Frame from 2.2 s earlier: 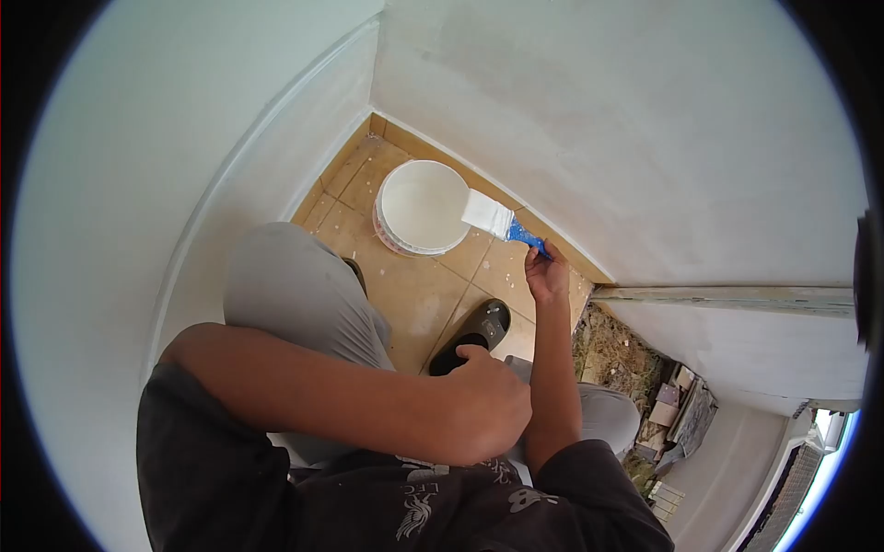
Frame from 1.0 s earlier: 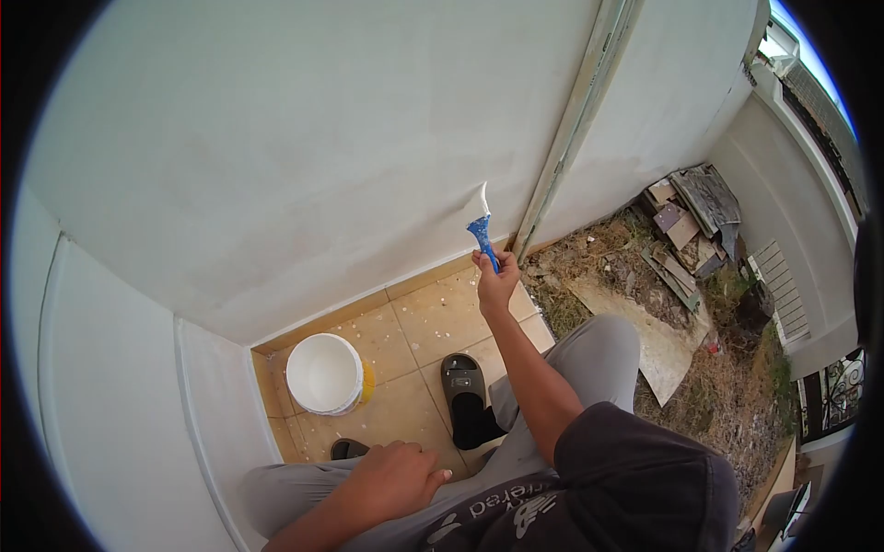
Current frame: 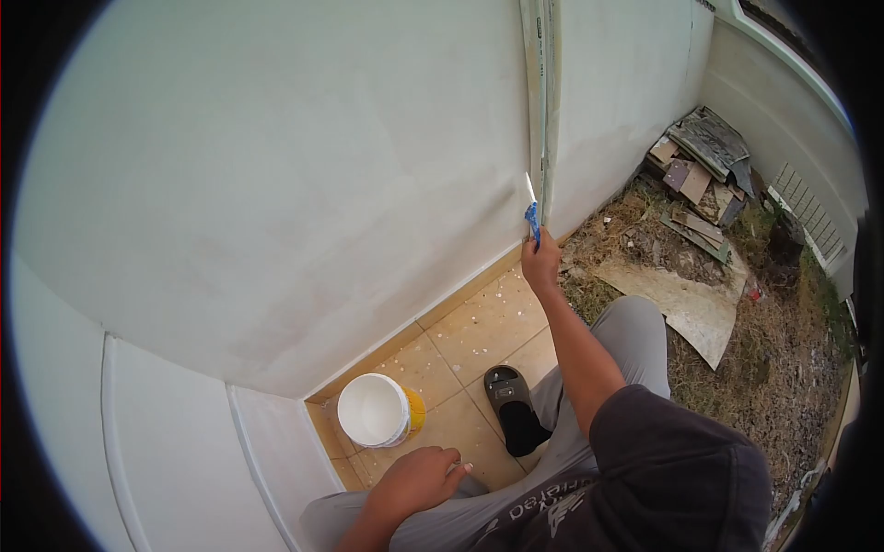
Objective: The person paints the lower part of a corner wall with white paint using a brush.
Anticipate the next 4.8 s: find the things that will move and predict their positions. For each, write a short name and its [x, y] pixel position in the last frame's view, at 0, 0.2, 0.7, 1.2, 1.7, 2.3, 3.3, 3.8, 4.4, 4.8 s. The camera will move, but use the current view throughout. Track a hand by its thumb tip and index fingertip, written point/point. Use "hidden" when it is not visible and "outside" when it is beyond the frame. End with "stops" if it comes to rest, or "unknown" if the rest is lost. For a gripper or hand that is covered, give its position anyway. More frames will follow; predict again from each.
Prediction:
blue-handled paintbrush: [532, 213] [473, 232] [479, 203] [513, 184] [411, 264] [507, 187] [512, 190] [418, 278] [516, 220] [402, 321]
left hand: [467, 468]/[451, 466] [432, 448]/[423, 446] [247, 375]/[251, 384] [307, 414]/[307, 417] [312, 432]/[311, 430] [314, 415]/[315, 418] [314, 415]/[315, 418] [316, 412]/[317, 417] stops
right hand: [531, 242]/[532, 228] [483, 267]/[483, 249] [507, 227]/[500, 213] [523, 208]/[525, 204] [443, 279]/[434, 267] [517, 215]/[519, 204] [522, 217]/[524, 205] [450, 288]/[440, 279] [523, 243]/[525, 232] [439, 331]/[428, 321]

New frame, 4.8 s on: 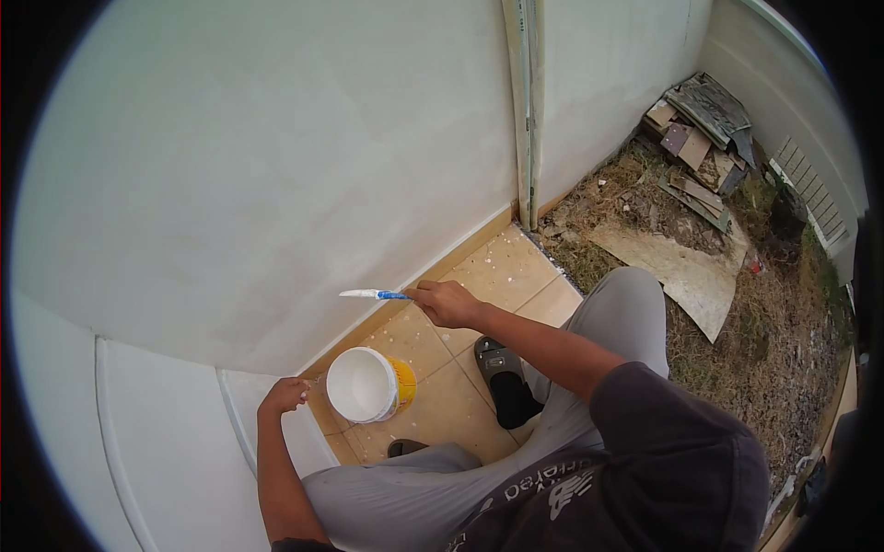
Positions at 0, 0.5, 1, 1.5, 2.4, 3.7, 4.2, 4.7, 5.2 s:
blue-handled paintbrush: [381, 294] [526, 177] [368, 302] [496, 192] [419, 229] [417, 327] [423, 266] [422, 268] [413, 288]
white and yellow paint bucket: [367, 385] [367, 385] [367, 385] [367, 385] [367, 385] [368, 382] [367, 382] [378, 388] [396, 388]
left hand: [306, 385]/[307, 390] [303, 393]/[304, 398] [304, 386]/[307, 392] [302, 389]/[305, 395] [306, 383]/[307, 389] [322, 384]/[319, 388] [337, 401]/[335, 391] [355, 414]/[348, 407] [396, 427]/[393, 416]
right hand: [421, 303]/[409, 293] [528, 199]/[530, 190] [404, 321]/[393, 305] [506, 216]/[507, 205] [448, 246]/[441, 237] [446, 312]/[447, 323] [455, 261]/[454, 268] [458, 258]/[461, 268] [449, 278]/[448, 287]

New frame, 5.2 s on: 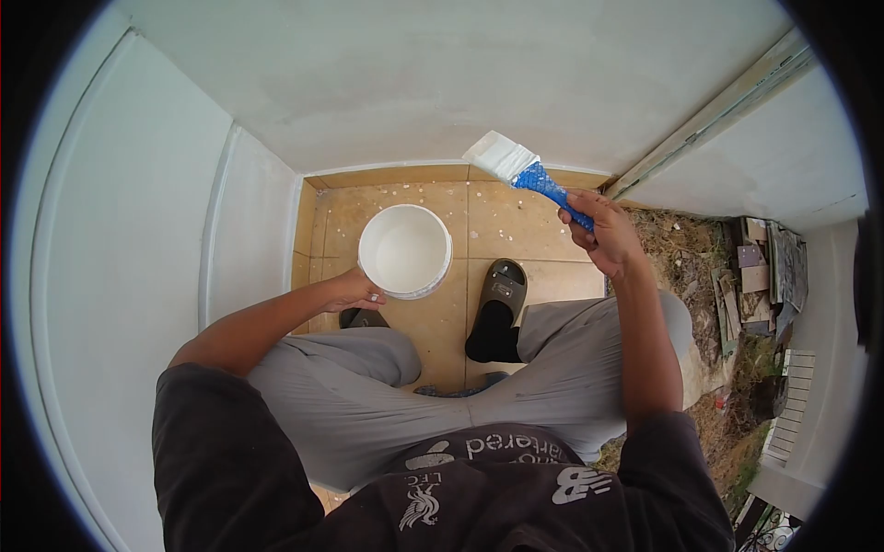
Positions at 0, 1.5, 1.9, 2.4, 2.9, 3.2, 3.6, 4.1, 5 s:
blue-handled paintbrush: [530, 175] [551, 213] [635, 217] [649, 230] [598, 252] [554, 246] [561, 262] [589, 264] [564, 254]
white and yellow paint bucket: [405, 251] [411, 251] [454, 257] [532, 256] [556, 260] stops
left hand: [385, 291]/[387, 277] [381, 219]/[382, 226] [433, 216]/[433, 225] [516, 218]/[511, 227] [539, 221]/[515, 202] [460, 216]/[449, 199] [409, 147]/[397, 125] [428, 166]/[410, 137] [480, 154]/[465, 134]
right hand: [574, 196]/[564, 202] [593, 230]/[582, 234] [662, 238]/[649, 237] [670, 248]/[658, 250] [619, 258]/[618, 258] [573, 255]/[572, 249] [579, 271]/[577, 268] [615, 269]/[611, 267] [583, 259]/[580, 259]

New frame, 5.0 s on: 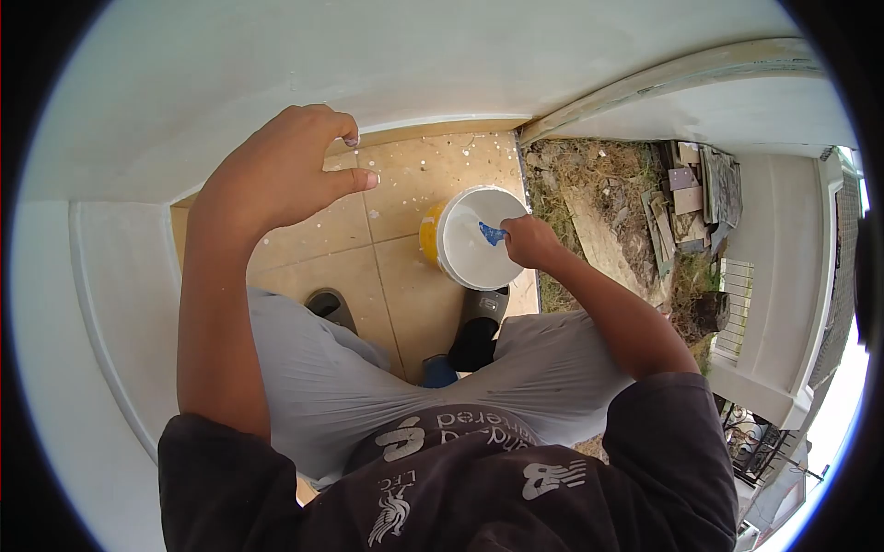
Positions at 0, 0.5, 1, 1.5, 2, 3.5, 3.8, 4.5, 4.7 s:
blue-handled paintbrush: [489, 232] [514, 239] [547, 255] [564, 250] [562, 247] [544, 285] [548, 268] [535, 261] [536, 260]
left hand: [365, 179]/[337, 141] [331, 210]/[299, 173] [383, 225]/[354, 177] [408, 230]/[381, 185] unknown
right hand: [512, 237]/[509, 236] [540, 238]/[542, 235] [583, 247]/[580, 259] [607, 248]/[587, 247] [605, 246]/[586, 245] [574, 274]/[570, 271] [577, 265]/[568, 260] [556, 274]/[548, 274] [558, 273]/[548, 270]

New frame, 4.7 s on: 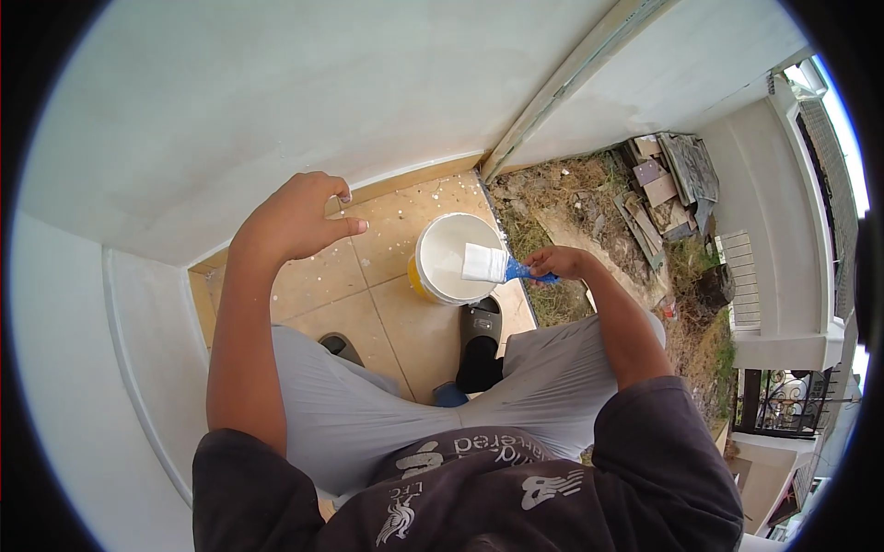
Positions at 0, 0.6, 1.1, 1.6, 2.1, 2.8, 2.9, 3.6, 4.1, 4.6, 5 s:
blue-handled paintbrush: [510, 268] [442, 168] [358, 189] [476, 152] [510, 166] [496, 169] [497, 169] [508, 161] [429, 180] [503, 168] [440, 172]
white and yellow paint bucket: [457, 259] [457, 259] [457, 259] [457, 259] [457, 259] [458, 259] [458, 258] [435, 292] stops
left hand: [361, 227]/[337, 200] [310, 197]/[286, 184] [317, 224]/[293, 214] [357, 231]/[334, 225] [400, 252]/[393, 272] [463, 290]/[441, 295] [459, 294]/[443, 294] [413, 322]/[406, 317] [350, 210]/[327, 203] [361, 237]/[337, 239] [377, 237]/[352, 236]
right hand: [532, 274]/[523, 274] [456, 201]/[457, 192] [367, 224]/[369, 216] [481, 179]/[485, 173] [510, 189]/[513, 184] [496, 191]/[500, 186] [498, 192]/[499, 188] [502, 185]/[507, 180] [447, 206]/[445, 198] [501, 190]/[505, 186] [450, 199]/[449, 194]

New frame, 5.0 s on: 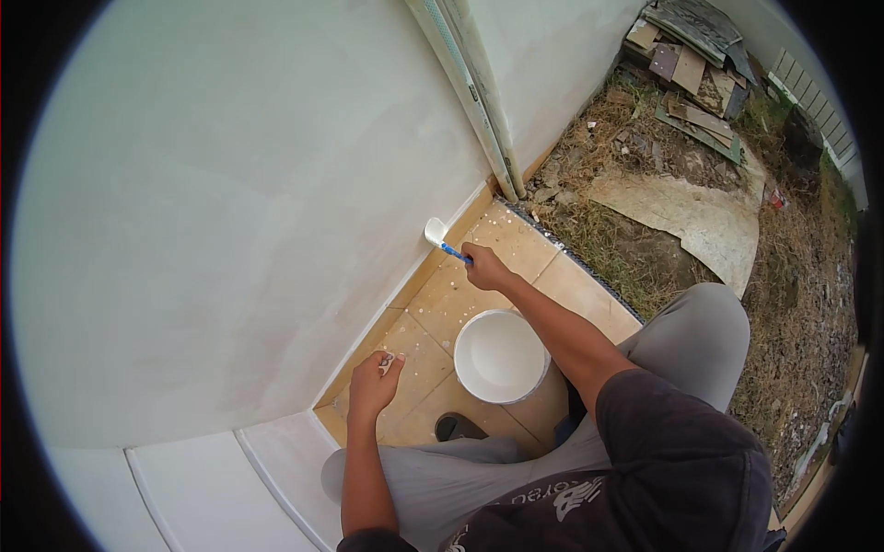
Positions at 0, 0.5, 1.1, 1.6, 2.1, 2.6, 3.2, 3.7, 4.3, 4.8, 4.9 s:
blue-handled paintbrush: [445, 246] [451, 236] [470, 213] [413, 301] [502, 189] [461, 214] [426, 253] [498, 197] [362, 336] [421, 251] [448, 225]
left hand: [402, 358]/[390, 361] [401, 361]/[388, 365] [407, 360]/[393, 363] [415, 350]/[401, 356] [417, 349]/[402, 351] [417, 350]/[401, 349] [419, 347]/[404, 350] [409, 358]/[396, 356] [379, 391]/[374, 394] [373, 404]/[370, 403] [376, 403]/[371, 400]
right hand: [470, 264]/[466, 260] [480, 249]/[475, 244] [486, 237]/[485, 231] [448, 297]/[441, 295] [517, 215]/[517, 208] [480, 241]/[477, 233] [456, 264]/[453, 261] [500, 225]/[503, 217] [389, 347]/[385, 345] [443, 263]/[445, 260] [467, 242]/[469, 238]

